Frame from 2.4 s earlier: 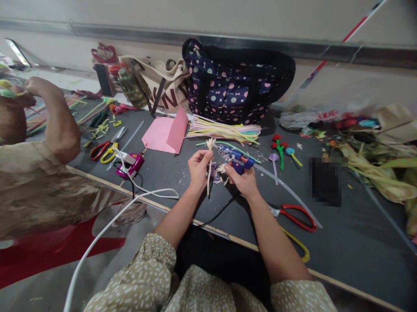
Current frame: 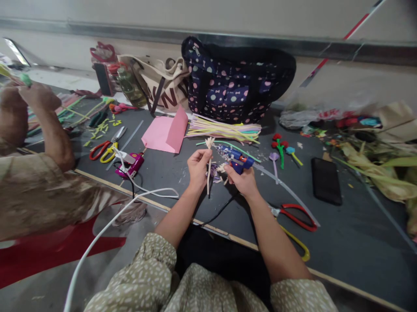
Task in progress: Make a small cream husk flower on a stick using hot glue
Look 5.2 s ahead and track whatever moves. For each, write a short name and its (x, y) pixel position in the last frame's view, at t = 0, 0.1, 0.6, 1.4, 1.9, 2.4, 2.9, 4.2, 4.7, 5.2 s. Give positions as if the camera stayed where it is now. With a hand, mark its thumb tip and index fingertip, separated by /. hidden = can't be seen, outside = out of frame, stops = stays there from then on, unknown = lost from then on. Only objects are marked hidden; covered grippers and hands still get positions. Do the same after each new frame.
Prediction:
cream husk flower on a stick: (210, 157) (210, 156) (210, 157) (209, 157) (199, 155) (201, 155) (205, 156) (223, 169) stops
blue hot glue gun: (238, 161) (238, 161) (238, 161) (237, 161) (225, 158) (222, 159) (225, 157) stops
small cream husk petal: hidden hidden hidden hidden hidden hidden (234, 175) (240, 161) stops
left hand: (211, 151)/(210, 154) (211, 150)/(210, 154) (211, 150)/(210, 154) (210, 150)/(209, 153) (199, 147)/(199, 149) (201, 147)/(201, 149) (205, 147)/(204, 150) (230, 165)/(228, 168) stops
right hand: (224, 165)/(227, 169) (224, 165)/(226, 169) (224, 165)/(226, 169) (223, 164)/(227, 168) (224, 162)/(226, 166) (223, 163)/(221, 164) (237, 170)/(236, 172) (247, 160)/(244, 157) stops

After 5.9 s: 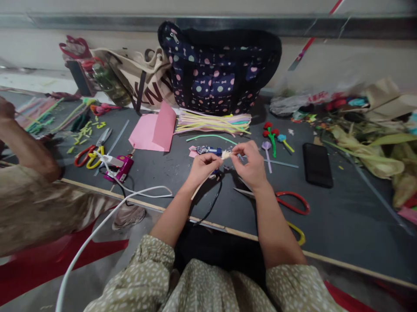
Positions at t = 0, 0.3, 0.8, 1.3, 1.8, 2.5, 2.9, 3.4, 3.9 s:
cream husk flower on a stick: (216, 164) (216, 163) (216, 163) (216, 162) (217, 155) (218, 158) (219, 159) (219, 159) (215, 159)
left hand: (224, 161)/(221, 164) (224, 161)/(221, 164) (225, 162)/(222, 165) (224, 160)/(221, 163) (220, 157)/(217, 156) (222, 159)/(220, 159) (223, 160)/(221, 160) (224, 161)/(222, 161) (219, 156)/(218, 156)
right hand: (235, 156)/(233, 153) (235, 155)/(232, 154) (235, 155)/(232, 154) (232, 153)/(230, 151) (233, 152)/(233, 154) (231, 155)/(229, 154) (233, 154)/(231, 156) (233, 154)/(232, 157) (242, 151)/(241, 153)

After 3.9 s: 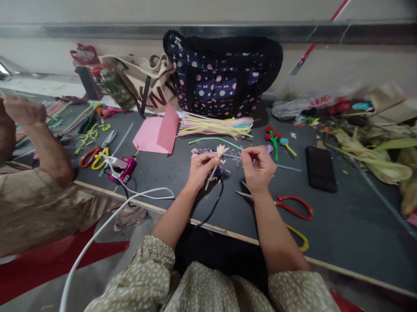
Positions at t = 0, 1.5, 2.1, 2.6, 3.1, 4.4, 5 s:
cream husk flower on a stick: (217, 161) (194, 156) (194, 156) (192, 156) (197, 156) (189, 156) (202, 157)
blue hot glue gun: (214, 155) (214, 157) (216, 160) (227, 151) (241, 143) (242, 147) (233, 158)
left hand: (221, 158)/(219, 159) (192, 146)/(194, 150) (193, 147)/(196, 151) (192, 146)/(195, 150) (197, 147)/(199, 150) (189, 147)/(189, 152) (203, 149)/(203, 154)
right hand: (244, 154)/(242, 156) (212, 164)/(219, 163) (218, 163)/(220, 166) (230, 158)/(231, 159) (240, 150)/(236, 149) (238, 154)/(238, 152) (220, 163)/(222, 161)

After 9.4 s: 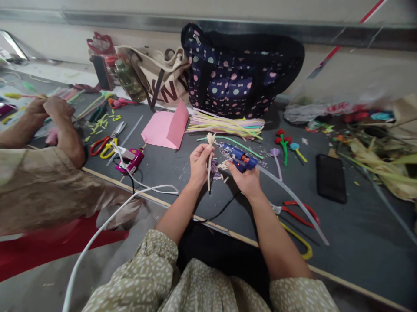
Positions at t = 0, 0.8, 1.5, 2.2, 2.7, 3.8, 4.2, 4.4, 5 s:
cream husk flower on a stick: (210, 153) (210, 153) (210, 153) (195, 154) (202, 154) (197, 153) (198, 153) (199, 153) (216, 160)
blue hot glue gun: (240, 158) (239, 157) (238, 157) (233, 157) (236, 155) (225, 159) stops
small cream husk petal: hidden hidden hidden hidden hidden (222, 180) (222, 180) (220, 178) (232, 162)
left hand: (212, 146)/(213, 151) (211, 146)/(212, 151) (211, 146)/(212, 151) (194, 142)/(195, 148) (203, 143)/(202, 148) (195, 143)/(196, 148) (197, 142)/(199, 148) (198, 141)/(198, 148) (221, 152)/(219, 157)
right hand: (228, 162)/(229, 160) (227, 162)/(228, 160) (227, 162)/(229, 160) (230, 158)/(232, 159) (233, 157)/(233, 155) (223, 172)/(224, 172) (222, 179)/(221, 176) (220, 177)/(220, 178) (237, 156)/(234, 158)

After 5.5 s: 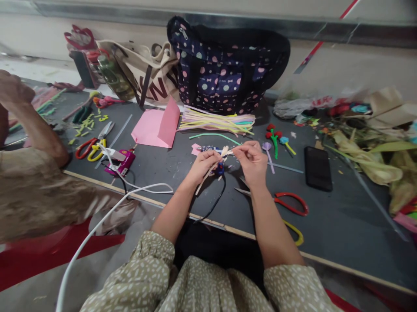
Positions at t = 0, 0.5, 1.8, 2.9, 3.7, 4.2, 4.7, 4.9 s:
right hand: (235, 150)/(234, 151) (234, 150)/(231, 151) (233, 151)/(231, 153) (229, 153)/(233, 158) (226, 159)/(235, 150) (228, 153)/(228, 157) (220, 156)/(220, 155) (220, 155)/(223, 157)

